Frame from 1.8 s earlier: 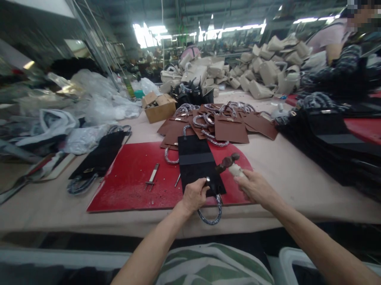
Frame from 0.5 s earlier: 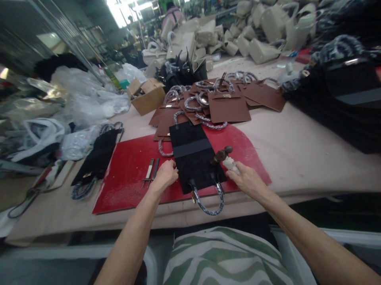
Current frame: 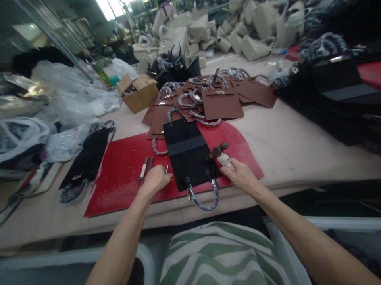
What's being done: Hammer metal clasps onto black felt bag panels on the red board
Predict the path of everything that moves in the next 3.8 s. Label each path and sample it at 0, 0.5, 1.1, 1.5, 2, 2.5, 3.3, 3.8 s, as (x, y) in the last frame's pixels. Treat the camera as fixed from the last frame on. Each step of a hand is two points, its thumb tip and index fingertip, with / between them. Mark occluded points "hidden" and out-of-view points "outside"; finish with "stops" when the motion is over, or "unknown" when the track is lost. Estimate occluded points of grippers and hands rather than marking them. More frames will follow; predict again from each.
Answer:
hammer with white wrapped handle: (224, 159) (225, 160) (225, 160) (225, 160) (217, 153) (225, 154) (234, 154) (234, 154)
thin pointed metal punch: (167, 169) (174, 165) (188, 167) (192, 169) (196, 170) hidden hidden (138, 164)
left hand: (169, 175)/(165, 177) (176, 164)/(173, 165) (191, 166)/(191, 167) (194, 171)/(197, 171) (196, 172)/(199, 173) (196, 173)/(200, 173) (200, 177)/(203, 177) (142, 162)/(143, 166)
right hand: (223, 168)/(227, 169) (223, 168)/(227, 170) (224, 168)/(226, 169) (223, 168)/(226, 169) (220, 169)/(215, 155) unknown

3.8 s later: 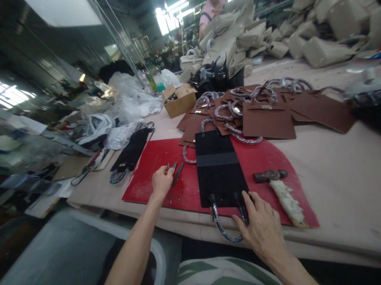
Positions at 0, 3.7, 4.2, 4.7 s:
black felt bag panel with metal clasp: (132, 150) hidden (155, 154) (179, 160)
stack of black and striped bag panels: (131, 151) hidden (151, 157) (155, 158)
thin pointed metal punch: (167, 169) (176, 171) stops

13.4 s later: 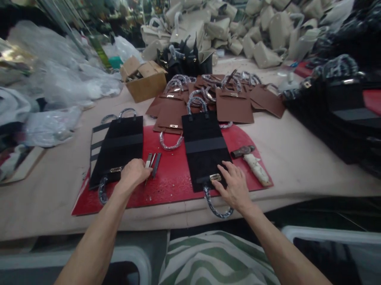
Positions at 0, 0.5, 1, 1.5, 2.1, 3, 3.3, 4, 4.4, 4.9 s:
two-pronged silver punch: (148, 162) (148, 162) (148, 162) (148, 166) (169, 166) (185, 168) (190, 172) stops
left hand: (150, 169)/(145, 171) (130, 164)/(129, 168) (142, 171)/(140, 173) (148, 175)/(143, 177) (174, 172)/(171, 170) (193, 175)/(193, 173) (196, 178)/(197, 176) stops
right hand: (214, 180)/(216, 166) (214, 178)/(217, 165) (214, 177)/(217, 165) (214, 180)/(217, 167) (214, 180)/(216, 169) (214, 180)/(215, 171) (214, 180)/(215, 171) (215, 181)/(215, 171) (220, 183)/(219, 172) (238, 191)/(233, 182)

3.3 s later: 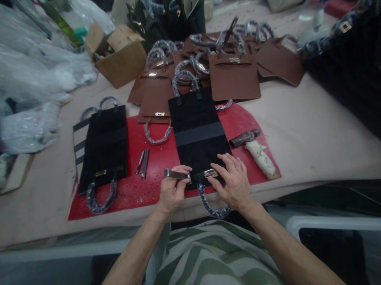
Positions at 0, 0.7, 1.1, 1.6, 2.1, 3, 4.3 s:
two-pronged silver punch: (177, 174) (174, 173) (176, 172) (175, 173) (175, 171) (176, 164) (184, 179)
right hand: (210, 177)/(211, 165) (211, 177)/(211, 165) (217, 180)/(216, 167) (237, 192)/(231, 181) (200, 192)/(194, 184) (198, 190)/(196, 179) (215, 192)/(207, 181)

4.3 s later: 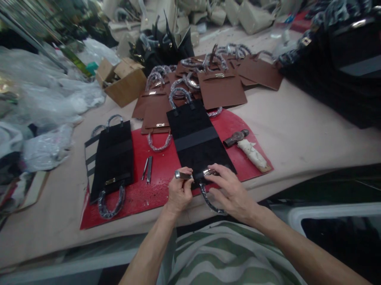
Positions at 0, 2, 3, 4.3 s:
hammer with white wrapped handle: (246, 148) (187, 176) (264, 148) (264, 148)
two-pronged silver punch: (183, 176) (191, 170) (186, 176) (176, 180)
right hand: (213, 187)/(206, 178) (215, 204)/(202, 178) (237, 167)/(234, 155) (232, 174)/(229, 167)

